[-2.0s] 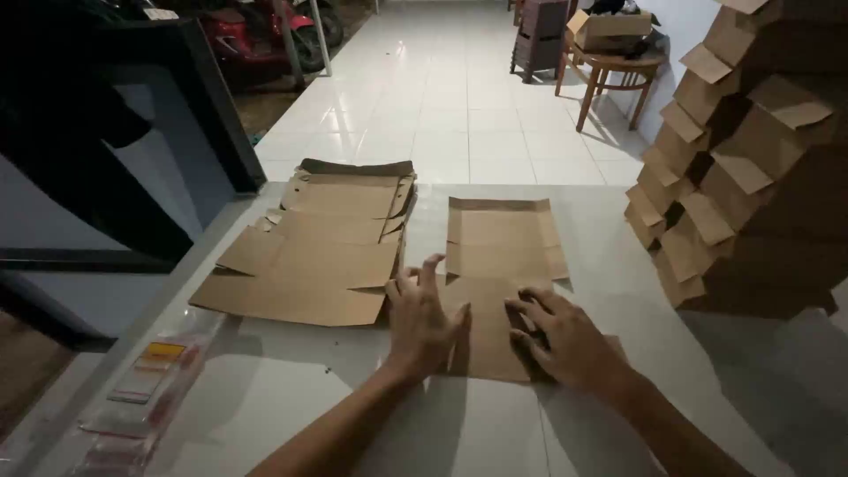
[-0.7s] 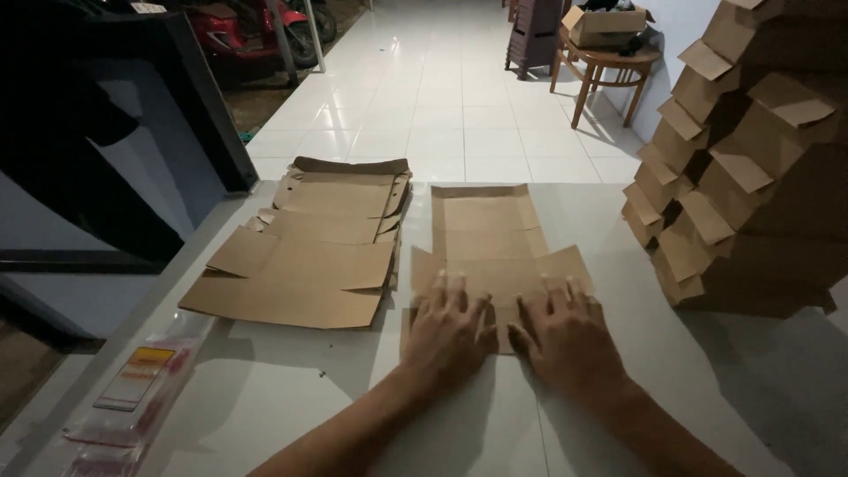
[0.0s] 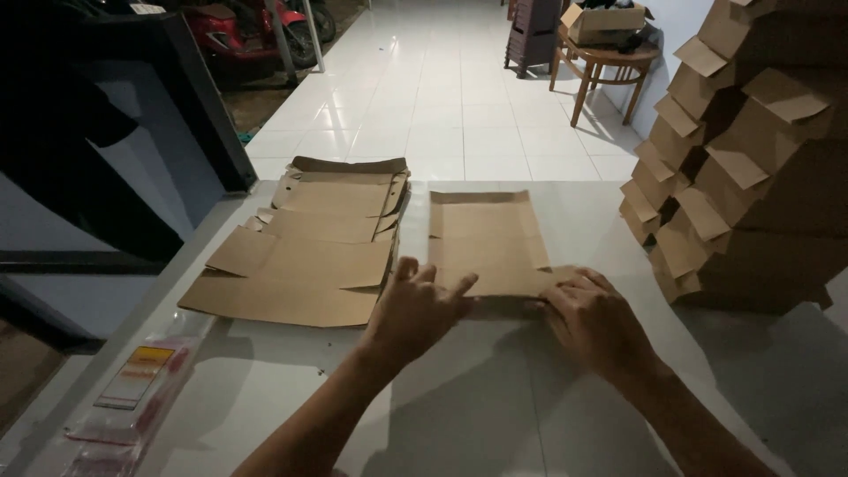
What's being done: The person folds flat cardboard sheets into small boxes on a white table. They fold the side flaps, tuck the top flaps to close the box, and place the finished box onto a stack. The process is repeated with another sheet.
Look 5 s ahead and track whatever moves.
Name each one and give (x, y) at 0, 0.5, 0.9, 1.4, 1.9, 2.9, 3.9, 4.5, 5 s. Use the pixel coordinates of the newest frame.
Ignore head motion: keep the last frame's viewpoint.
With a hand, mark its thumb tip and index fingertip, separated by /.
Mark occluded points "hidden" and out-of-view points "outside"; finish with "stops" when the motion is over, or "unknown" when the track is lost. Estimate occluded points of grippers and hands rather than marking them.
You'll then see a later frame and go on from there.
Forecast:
brown cardboard box blank: (489, 265) (497, 264) (495, 264) (496, 256) (501, 257) (502, 257) (490, 248) (492, 239) (496, 244)
left hand: (462, 311)/(471, 282) (472, 312)/(480, 289) (474, 320)/(486, 284) (441, 288)/(459, 270) (445, 293)/(434, 295) (446, 302)/(457, 243) (432, 279)/(424, 239) (439, 269)/(413, 232) (432, 258)/(430, 250)
right hand: (538, 306)/(544, 300) (517, 327)/(501, 291) (520, 335)/(509, 291) (572, 301)/(570, 287) (560, 299)/(573, 302) (560, 305)/(556, 262) (567, 284)/(557, 274) (573, 264)/(573, 262) (579, 279)/(582, 266)

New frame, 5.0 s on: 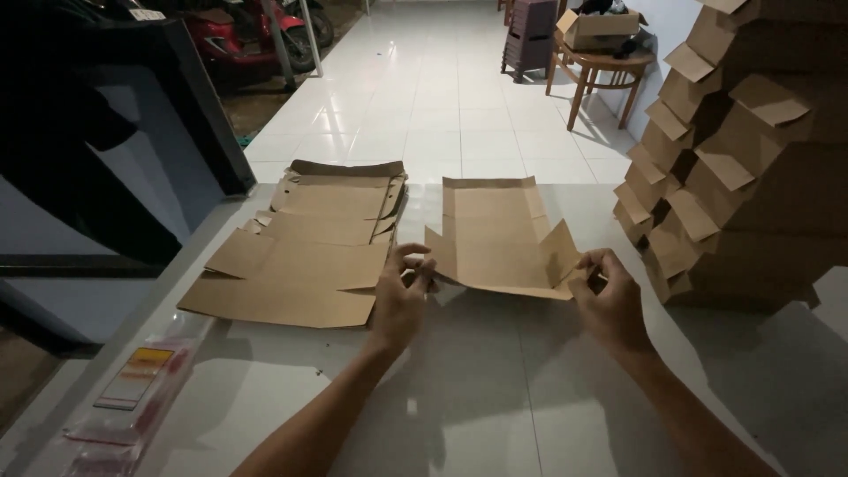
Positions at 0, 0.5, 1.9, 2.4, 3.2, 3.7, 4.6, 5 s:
brown cardboard box blank: (497, 248) (492, 257) (494, 271) (488, 269) (488, 269) (490, 268) (485, 267) (488, 260)
left hand: (433, 261)/(431, 253) (437, 256)/(418, 243) (442, 285)/(436, 246) (456, 285)/(432, 241) (468, 266)/(416, 243) (464, 279)/(445, 241) (468, 288)/(444, 249) (480, 281)/(442, 235)
right hand: (579, 282)/(581, 269) (571, 275)/(584, 250) (552, 300)/(537, 282) (542, 279)/(545, 256) (542, 273)/(574, 248) (527, 290)/(543, 248) (533, 301)/(535, 255) (526, 296)/(540, 250)

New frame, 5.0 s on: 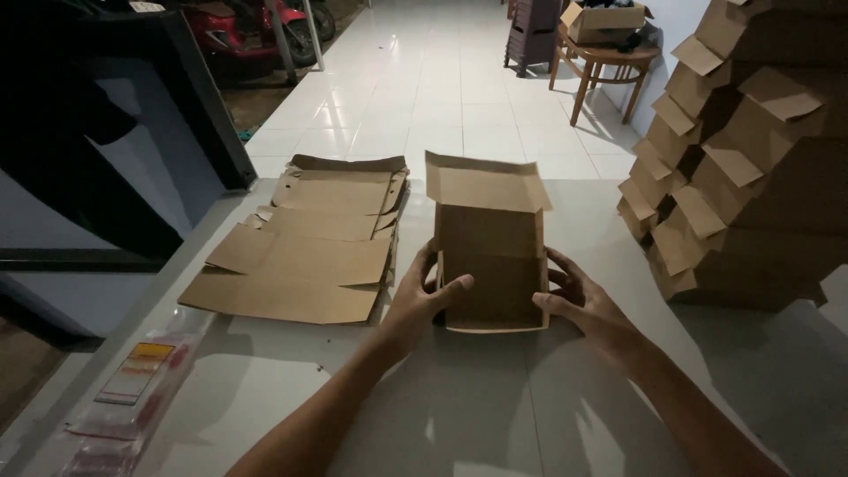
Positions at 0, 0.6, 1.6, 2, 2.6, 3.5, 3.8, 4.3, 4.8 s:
brown cardboard box blank: (490, 258) (491, 269) (490, 260) (483, 264) (477, 270) (469, 271) (490, 271) (511, 257) (485, 264)
left hand: (483, 280)/(444, 233) (484, 285)/(451, 230) (447, 287)/(431, 232) (459, 260)/(434, 232) (458, 259)/(427, 227) (447, 245)/(431, 220) (398, 239)/(422, 229) (462, 273)/(429, 223) (424, 238)/(437, 217)
right hand: (529, 296)/(543, 248) (532, 301)/(539, 249) (531, 301)/(543, 247) (529, 303)/(533, 252) (527, 307)/(530, 259) (522, 308)/(519, 264) (533, 285)/(542, 250) (564, 259)/(569, 241) (525, 296)/(535, 247)

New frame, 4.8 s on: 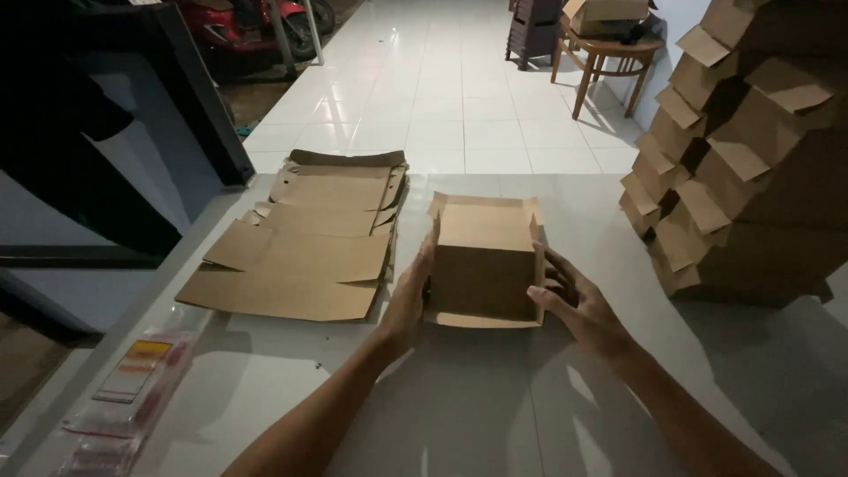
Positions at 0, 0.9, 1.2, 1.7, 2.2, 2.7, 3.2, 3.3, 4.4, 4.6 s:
brown cardboard box blank: (485, 260) (485, 254) (483, 255) (479, 253) (474, 251) (474, 290) (506, 334) (506, 334) (501, 357) (504, 344)
left hand: (423, 234)/(437, 212) (456, 263)/(433, 231) (459, 256)/(427, 212) (441, 259)/(417, 214) (440, 252)/(416, 211) (417, 234)/(426, 239) (455, 299)/(429, 250) (442, 312)/(439, 247) (453, 295)/(456, 280) (448, 278)/(448, 268)
right hand: (526, 292)/(536, 242) (517, 320)/(540, 233) (514, 313)/(538, 228) (522, 313)/(537, 232) (517, 313)/(532, 234) (536, 282)/(513, 273) (558, 288)/(567, 309) (556, 304)/(565, 300) (554, 299)/(547, 277) (560, 292)/(559, 273)

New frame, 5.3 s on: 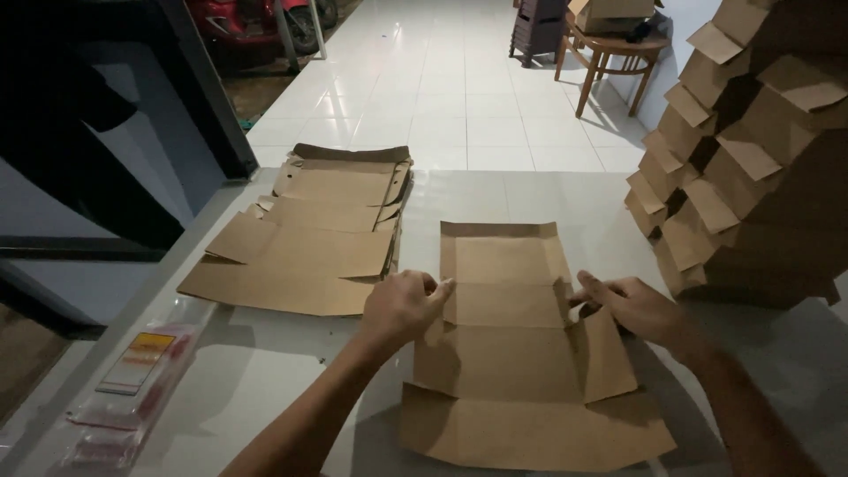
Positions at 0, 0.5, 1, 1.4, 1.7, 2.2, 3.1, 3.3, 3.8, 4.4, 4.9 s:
brown cardboard box blank: (510, 338) (504, 287) (500, 284) (500, 284) (496, 288) (494, 287) (503, 288) (510, 295) (544, 288) (516, 309) (499, 279)
left hand: (455, 287)/(439, 298) (451, 271)/(420, 234) (460, 265)/(444, 237) (455, 264)/(443, 244) (441, 247)/(437, 244) (435, 255)/(450, 272) (422, 307)/(455, 259) (439, 319)/(467, 268) (470, 382)/(485, 256) (478, 319)/(479, 292) (448, 281)/(452, 266)
right hand: (578, 271)/(576, 306) (572, 295)/(569, 247) (579, 261)/(562, 283) (594, 259)/(550, 287) (575, 264)/(546, 283) (581, 257)/(559, 251) (567, 256)/(561, 257) (580, 279)/(567, 259) (590, 263)/(589, 252) (571, 263)/(578, 264) (615, 246)/(592, 261)

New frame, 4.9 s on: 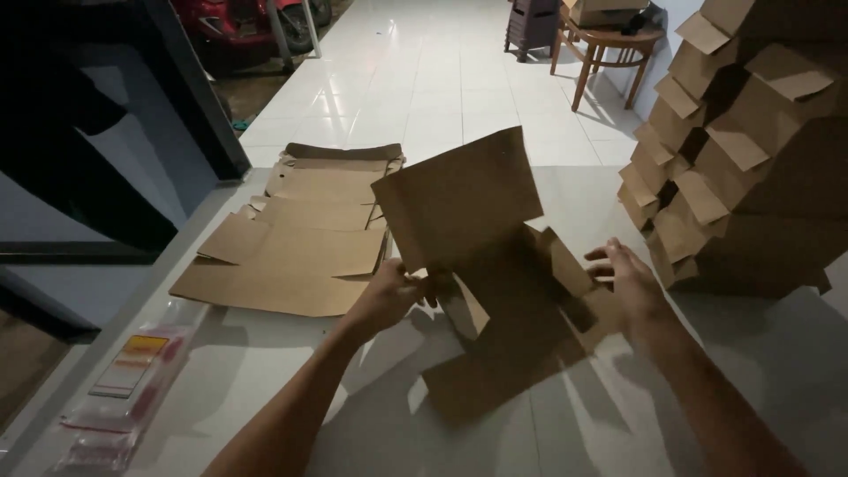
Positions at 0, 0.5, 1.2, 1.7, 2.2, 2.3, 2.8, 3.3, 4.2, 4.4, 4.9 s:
brown cardboard box blank: (497, 276) (490, 264) (489, 255) (482, 249) (465, 244) (467, 243) (472, 253) stops
left hand: (445, 279)/(449, 263) (441, 281)/(441, 264) (451, 299)/(446, 265) (470, 340)/(455, 241) (444, 277)/(422, 221) (435, 280)/(407, 215) (457, 273)/(431, 225) (444, 271)/(430, 233) (439, 275)/(417, 234) (446, 265)/(438, 242) (429, 249)/(427, 244)
right hand: (612, 240)/(590, 256) (583, 262)/(588, 242) (504, 321)/(530, 236) (495, 307)/(536, 221) (536, 258)/(532, 237) (531, 258)/(530, 243) (535, 259)/(510, 253) (531, 281)/(529, 254) (550, 283)/(540, 258) (533, 284)/(530, 259) (530, 262)/(547, 250)

